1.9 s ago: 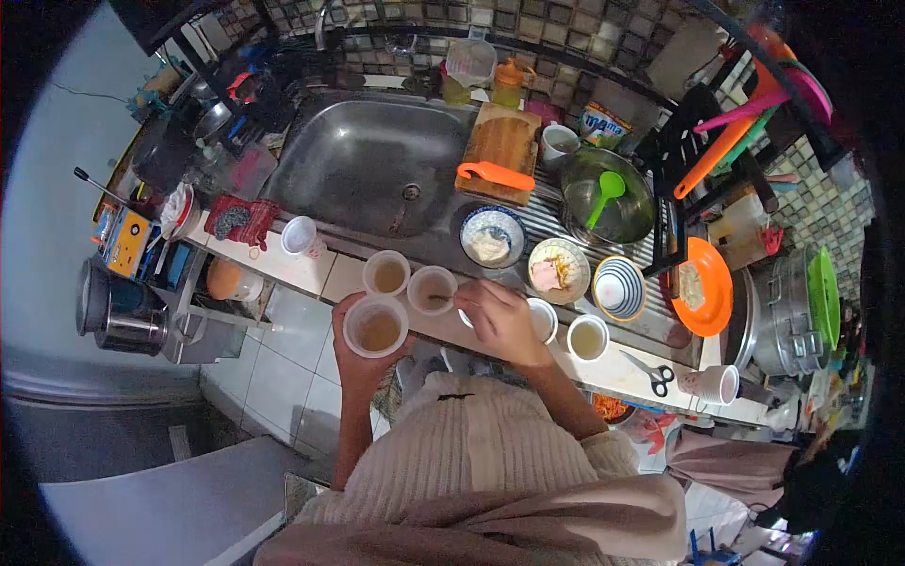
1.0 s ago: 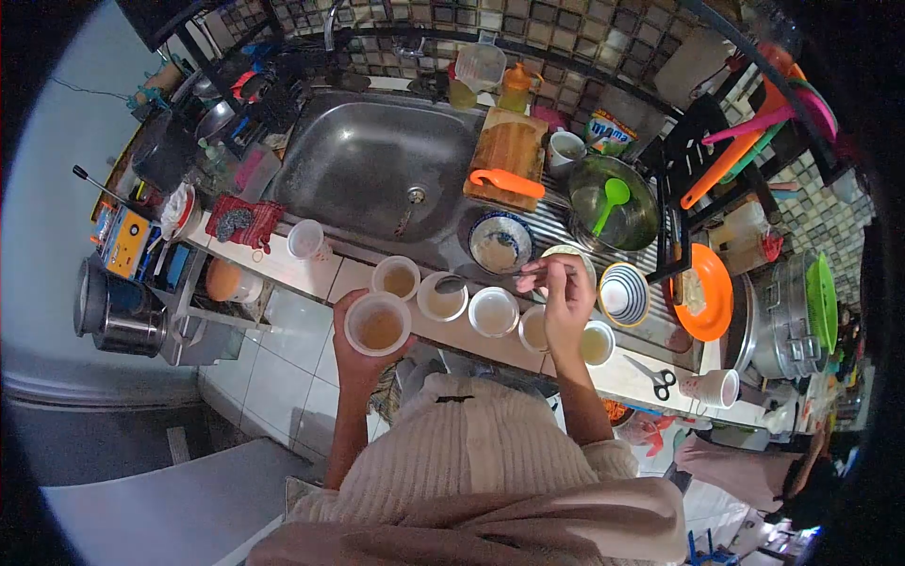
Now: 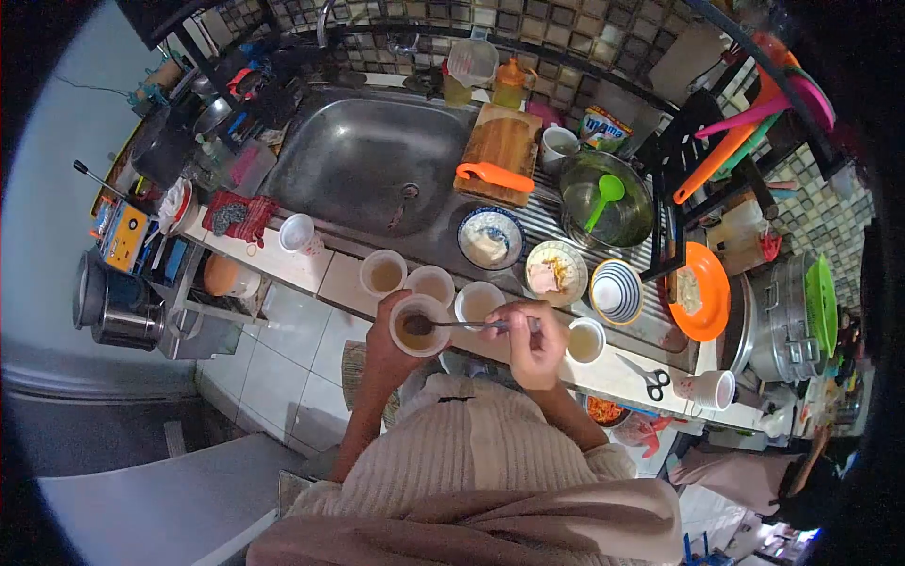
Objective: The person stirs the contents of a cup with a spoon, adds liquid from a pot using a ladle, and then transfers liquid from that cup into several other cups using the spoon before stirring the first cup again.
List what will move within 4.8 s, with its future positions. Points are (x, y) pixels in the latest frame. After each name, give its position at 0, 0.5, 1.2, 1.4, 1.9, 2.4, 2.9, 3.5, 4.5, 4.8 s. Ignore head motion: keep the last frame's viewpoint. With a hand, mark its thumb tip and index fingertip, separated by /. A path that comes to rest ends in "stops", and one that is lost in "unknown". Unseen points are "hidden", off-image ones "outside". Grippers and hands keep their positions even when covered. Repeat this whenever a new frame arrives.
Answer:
metal spoon: (467, 324) (460, 312) (474, 284) (478, 287) (446, 316) (458, 298) (478, 285) (600, 316) (568, 338) (590, 329)
plastic cup of yellowish liquid: (420, 325) (408, 327) (377, 319) (383, 320) (403, 324) (390, 318) (370, 313) (448, 327) (505, 336) (502, 327)
left hand: (449, 344)/(409, 295) (437, 343)/(398, 298) (406, 329)/(366, 294) (410, 328)/(372, 294) (431, 339)/(391, 295) (423, 332)/(380, 289) (399, 322)/(356, 289) (479, 354)/(446, 290) (525, 368)/(508, 302) (522, 356)/(506, 296)
right hand: (515, 315)/(507, 313) (529, 278)/(517, 285) (527, 292)/(519, 284) (548, 290)/(536, 281) (481, 296)/(471, 298) (529, 265)/(515, 272) (531, 297)/(521, 294) (697, 334)/(680, 330) (637, 318)/(624, 323) (665, 319)/(652, 322)

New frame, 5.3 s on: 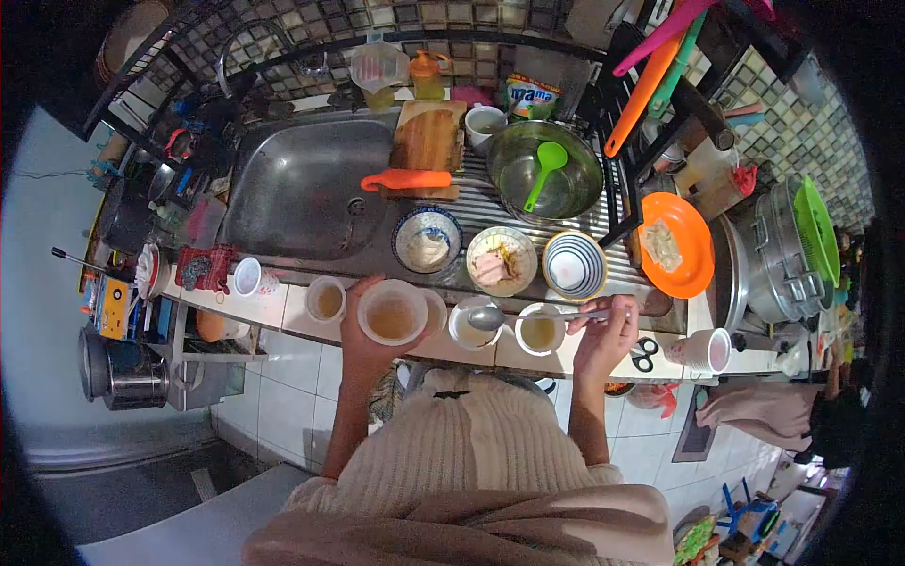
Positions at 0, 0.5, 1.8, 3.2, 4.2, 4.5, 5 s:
metal spoon: (546, 316) (521, 328) (498, 349) (486, 328) (409, 308) (399, 312) (350, 307)
plastic cup of yellowish liquid: (392, 314) (371, 316) (336, 335) (296, 342) (228, 336) (215, 334) (202, 337)
left hand: (424, 335)/(378, 281) (411, 332)/(357, 282) (377, 347)/(315, 301) (336, 349)/(275, 313) (259, 347)/(212, 307) (244, 345)/(203, 305) (227, 352)/(192, 310)
right hand: (622, 298)/(608, 303) (573, 330)/(561, 326) (512, 352)/(516, 349) (527, 345)/(530, 331) (410, 306)/(416, 309) (432, 322)/(430, 322) (351, 311)/(355, 310)

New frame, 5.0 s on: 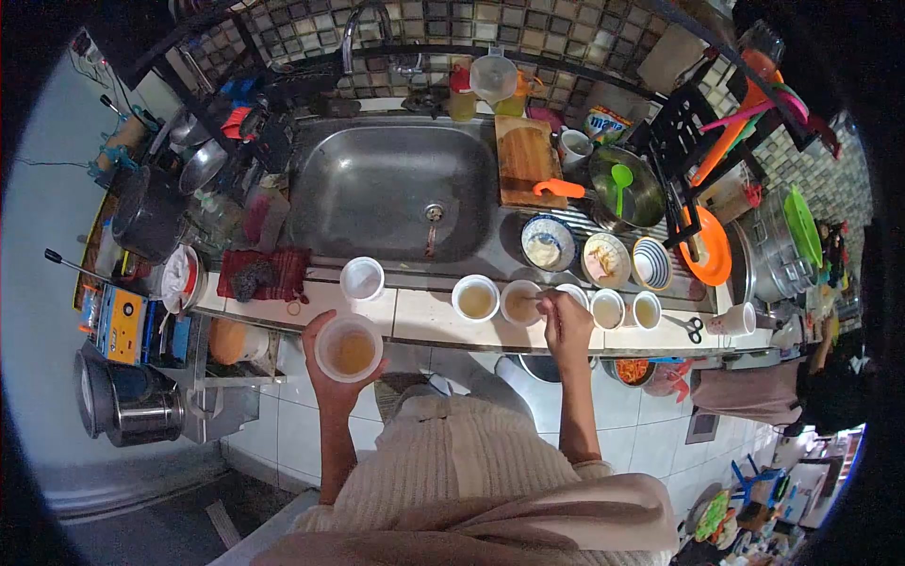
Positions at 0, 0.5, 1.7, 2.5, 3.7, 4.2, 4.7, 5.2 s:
metal spoon: (539, 299) (543, 306) (522, 293) (555, 307) (683, 325) (675, 317) (674, 309) (690, 313)
plastic cup of yellowish liquid: (348, 350) (348, 351) (352, 340) (388, 332) (480, 311) (530, 312) (544, 316) (552, 318)
left hand: (388, 363)/(329, 316) (388, 368)/(328, 317) (393, 354)/(332, 308) (427, 346)/(368, 297) (512, 329)/(467, 276) (557, 327)/(517, 278) (569, 331)/(531, 284) (578, 329)/(537, 286)
right hand: (542, 302)/(544, 301) (566, 303)/(561, 304) (590, 277)/(571, 280) (593, 302)/(584, 303) (725, 337)/(713, 334) (721, 320)/(708, 319) (720, 305)/(707, 306) (737, 315)/(724, 314)

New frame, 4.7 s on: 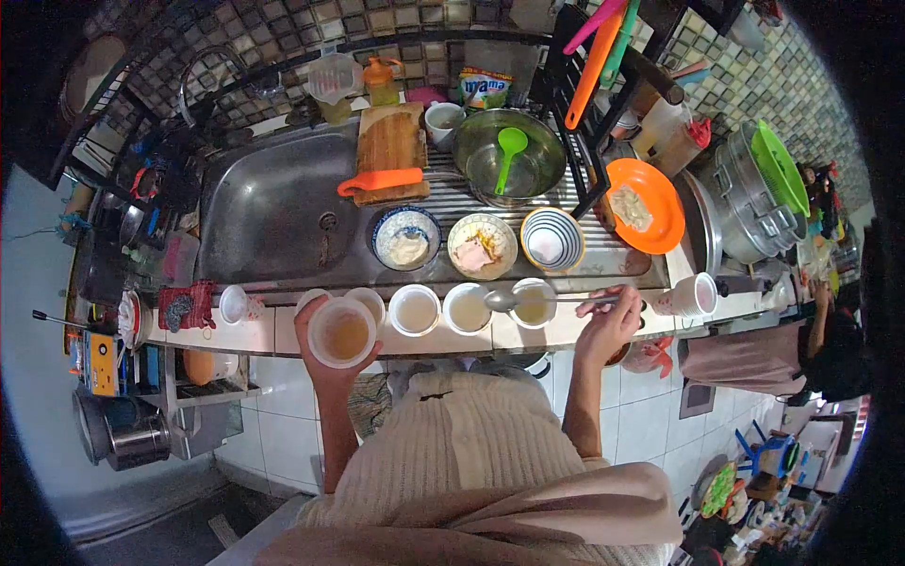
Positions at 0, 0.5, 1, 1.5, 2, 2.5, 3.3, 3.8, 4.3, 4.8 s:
metal spoon: (560, 300) (586, 303) (578, 296) (564, 290) (480, 281) (586, 289) (576, 286) (494, 273) (543, 270) (574, 291)
plastic cup of yellowish liquid: (341, 333) (348, 334) (352, 326) (350, 329) (340, 340) (340, 335) (348, 339) (331, 348) (318, 357) (333, 337)
left hand: (383, 345)/(319, 301) (390, 343)/(324, 302) (393, 336)/(330, 292) (392, 338)/(325, 297) (383, 345)/(314, 309) (382, 342)/(316, 305) (390, 345)/(321, 310) (375, 348)/(304, 321) (358, 355)/(289, 334) (373, 337)/(304, 307)
right hand: (634, 288)/(614, 292) (664, 301)/(643, 300) (641, 281)/(622, 285) (645, 268)/(624, 273) (542, 257)/(529, 263) (665, 273)/(644, 274) (643, 257)/(623, 265) (567, 233)/(550, 241) (627, 242)/(606, 244) (632, 268)/(614, 276)

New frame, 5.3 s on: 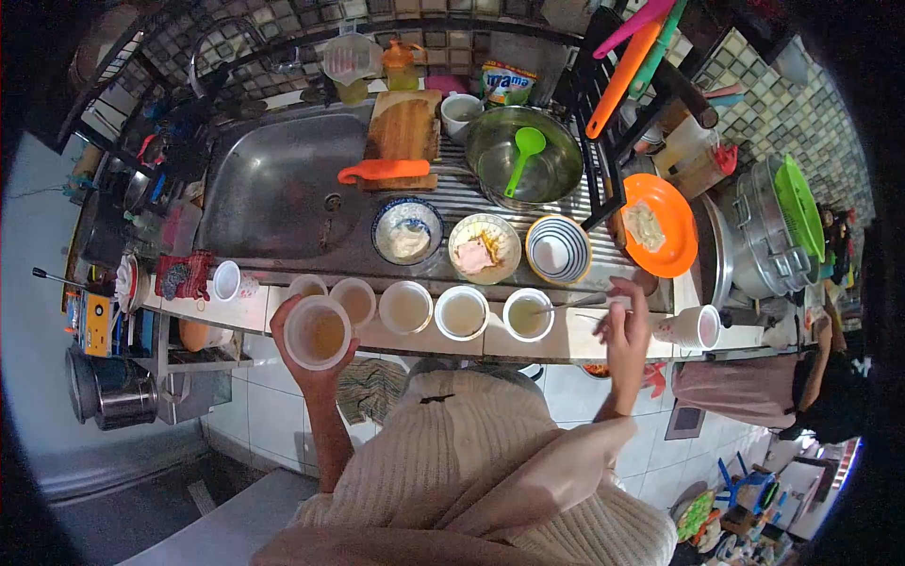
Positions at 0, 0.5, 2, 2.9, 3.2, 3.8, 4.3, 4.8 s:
metal spoon: (571, 304) (566, 305) (566, 305) (586, 304) (561, 311) (436, 277) (429, 265) (597, 318)
plastic cup of yellowish liquid: (317, 333) (318, 323) (312, 320) (370, 349) (455, 362) (390, 363) (294, 366) (305, 350)
left hand: (358, 339)/(290, 301) (361, 328)/(293, 289) (355, 327)/(289, 285) (406, 368)/(346, 311) (482, 394)/(458, 330) (426, 383)/(377, 333) (335, 372)/(275, 336) (345, 358)/(285, 317)
right hand: (614, 297)/(614, 289) (616, 449)/(605, 426) (594, 289)/(584, 292) (658, 288)/(638, 297) (647, 277)/(626, 288) (509, 229)/(491, 238) (504, 249)/(486, 245) (665, 310)/(653, 306)

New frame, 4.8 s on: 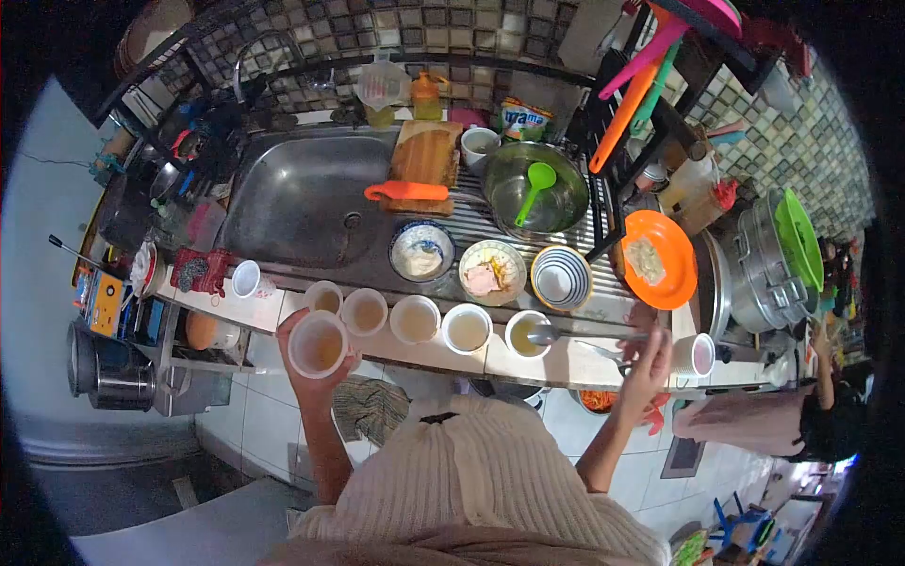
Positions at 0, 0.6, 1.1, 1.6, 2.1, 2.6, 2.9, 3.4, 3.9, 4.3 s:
metal spoon: (591, 335) (577, 329) (550, 309) (404, 296) (600, 309) (617, 323) (609, 320) (605, 330) (599, 341) (571, 328)
plastic cup of yellowish liquid: (318, 345) (327, 354) (300, 372) (288, 393) (293, 370) (263, 336) (275, 316) (280, 306) stops
empty white plastic cup with red print: (252, 280) (252, 280) (252, 280) (252, 280) (252, 280) (252, 280) (252, 280) (252, 280) (246, 281) (214, 291)
left hand: (356, 354)/(304, 313) (366, 370)/(315, 321) (338, 382)/(284, 340) (326, 399)/(272, 362) (331, 375)/(277, 340) (283, 327)/(243, 329) (297, 311)/(258, 308) (274, 324)/(243, 322) (267, 289)/(227, 282) (230, 285)/(214, 286)
right hand: (657, 331)/(645, 328) (633, 320)/(619, 327) (621, 292)/(604, 301) (454, 278)/(443, 279) (677, 334)/(658, 325) (685, 338)/(668, 333) (688, 333)/(669, 326) (691, 330)/(662, 330) (680, 336)/(654, 335) (621, 314)/(599, 321)

